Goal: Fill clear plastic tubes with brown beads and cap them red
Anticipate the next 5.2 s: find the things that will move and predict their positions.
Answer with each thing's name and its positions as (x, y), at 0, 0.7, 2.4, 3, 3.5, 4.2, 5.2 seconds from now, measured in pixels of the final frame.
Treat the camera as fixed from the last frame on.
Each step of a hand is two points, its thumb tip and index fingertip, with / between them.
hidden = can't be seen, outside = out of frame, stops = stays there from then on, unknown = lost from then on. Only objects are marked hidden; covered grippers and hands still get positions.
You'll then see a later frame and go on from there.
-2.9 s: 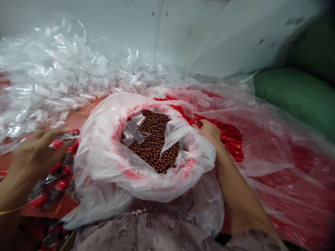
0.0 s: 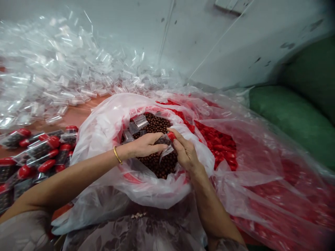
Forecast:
red cap: (171, 136) (170, 144) hidden hidden hidden hidden hidden
clear plastic tube: (139, 135) (139, 135) (139, 135) (148, 126) (160, 132) (148, 120) (154, 126)
red cap: hidden hidden hidden (185, 145) (183, 138) (153, 147) (174, 118)
left hand: (168, 147)/(164, 147) (172, 154)/(167, 152) (135, 143)/(131, 145) (146, 142)/(147, 144) (166, 140)/(164, 134) (156, 127)/(152, 120) (162, 135)/(159, 126)
right hand: (173, 140)/(165, 129) (176, 141)/(164, 138) unknown

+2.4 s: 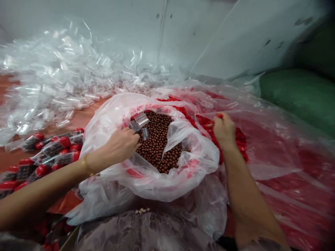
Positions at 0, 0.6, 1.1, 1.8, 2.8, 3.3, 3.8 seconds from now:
clear plastic tube: (145, 133) (150, 124) (160, 129) (147, 118) (153, 123) (154, 127) (156, 133)
red cap: hidden (186, 139) (184, 133) (156, 144) (172, 114) (160, 120) (163, 130)
left hand: (136, 140)/(133, 143) (149, 139)/(150, 142) (166, 135)/(164, 130) (155, 123)/(152, 117) (161, 131)/(158, 123) (163, 134)/(164, 126) (162, 139)/(157, 137)

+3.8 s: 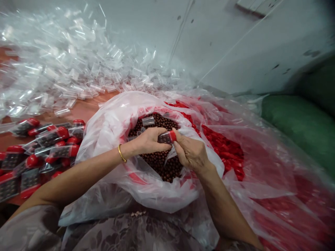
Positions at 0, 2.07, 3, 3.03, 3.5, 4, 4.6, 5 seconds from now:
clear plastic tube: hidden (155, 132) (153, 141) (153, 141) (160, 144) (164, 137) (170, 128) (168, 128)
red cap: hidden (210, 128) (188, 138) (187, 139) (192, 139) (192, 140) (191, 142) (189, 141)
left hand: (171, 145)/(166, 142) (148, 136)/(148, 136) (154, 134)/(161, 136) (155, 136)/(161, 138) (154, 144)/(155, 144) unknown
right hand: (174, 141)/(167, 128) (206, 131)/(205, 129) (183, 141)/(184, 138) (182, 141)/(183, 139) (186, 140)/(186, 141) (190, 140)/(186, 141) (195, 139)/(185, 141) (191, 139)/(184, 142)

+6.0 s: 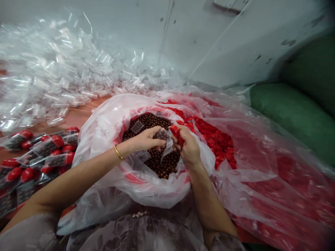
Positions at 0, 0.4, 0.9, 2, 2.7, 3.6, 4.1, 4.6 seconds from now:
clear plastic tube: (163, 135) (161, 138) (164, 147) (42, 145) hidden hidden hidden hidden
red cap: (175, 130) (167, 133) (172, 147) (57, 141) hidden hidden hidden hidden
clear plastic tube: (137, 127) (137, 127) (137, 127) (137, 127) (146, 136) (165, 135) (163, 132) (158, 124)
red cap: hidden hidden hidden hidden (186, 138) (173, 131) (178, 128) (168, 135)
left hand: (168, 143)/(167, 138) (167, 144)/(163, 140) (169, 155)/(163, 152) (59, 137)/(56, 127) (147, 138)/(141, 138) (170, 145)/(168, 135) (168, 140)/(169, 132) (165, 134)/(164, 125)
right hand: (178, 130)/(170, 129) (168, 138)/(162, 127) (181, 121)/(163, 125) (179, 120)/(180, 119) (176, 136)/(182, 136) (174, 138)/(178, 136) (178, 133)/(176, 126) (160, 137)/(161, 135)

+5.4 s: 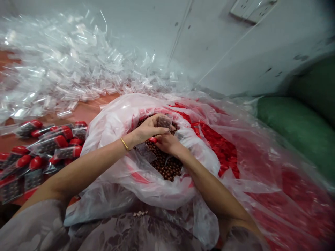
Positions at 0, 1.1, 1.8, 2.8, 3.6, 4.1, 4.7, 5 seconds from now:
clear plastic tube: (164, 122) (165, 129) (166, 132) (171, 141) (155, 139) (42, 140) hidden hidden
red cap: (153, 140) (176, 119) hidden (178, 141) (163, 137) (58, 136) hidden hidden
clear plastic tube: hidden hidden hidden hidden hidden hidden (140, 142) (147, 140)
red cap: hidden hidden hidden hidden hidden (203, 128) (185, 136) (184, 138)
left hand: (172, 131)/(168, 122) (168, 139)/(171, 129) (169, 138)/(172, 133) (173, 149)/(168, 146) (166, 147)/(159, 144) (56, 140)/(53, 123) (137, 138)/(146, 145) (144, 139)/(151, 142)
right hand: (156, 141)/(156, 143) (170, 126)/(169, 126) unknown

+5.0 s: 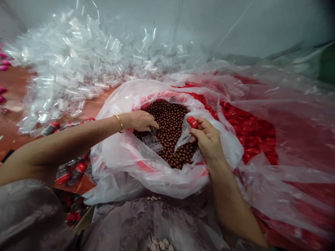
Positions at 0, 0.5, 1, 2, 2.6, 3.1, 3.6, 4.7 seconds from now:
clear plastic tube: (153, 130) (160, 124) (163, 123) (171, 121) (170, 124) (169, 119) (166, 120) (162, 123)
red cap: (192, 122) (194, 122) (195, 123) (178, 113) (181, 121) (177, 114) (173, 117) (168, 119)
left hand: (149, 128)/(157, 131) (158, 129)/(157, 127) (165, 126)/(161, 129) (179, 128)/(177, 127) (180, 132)/(174, 129) (181, 126)/(173, 126) (179, 128)/(168, 129) (166, 130)/(166, 128)
right hand: (191, 129)/(188, 120) (192, 129)/(188, 120) (193, 129)/(189, 120) (181, 118)/(173, 109) (182, 125)/(176, 115) (185, 120)/(179, 110) (180, 129)/(172, 115) (175, 130)/(163, 114)

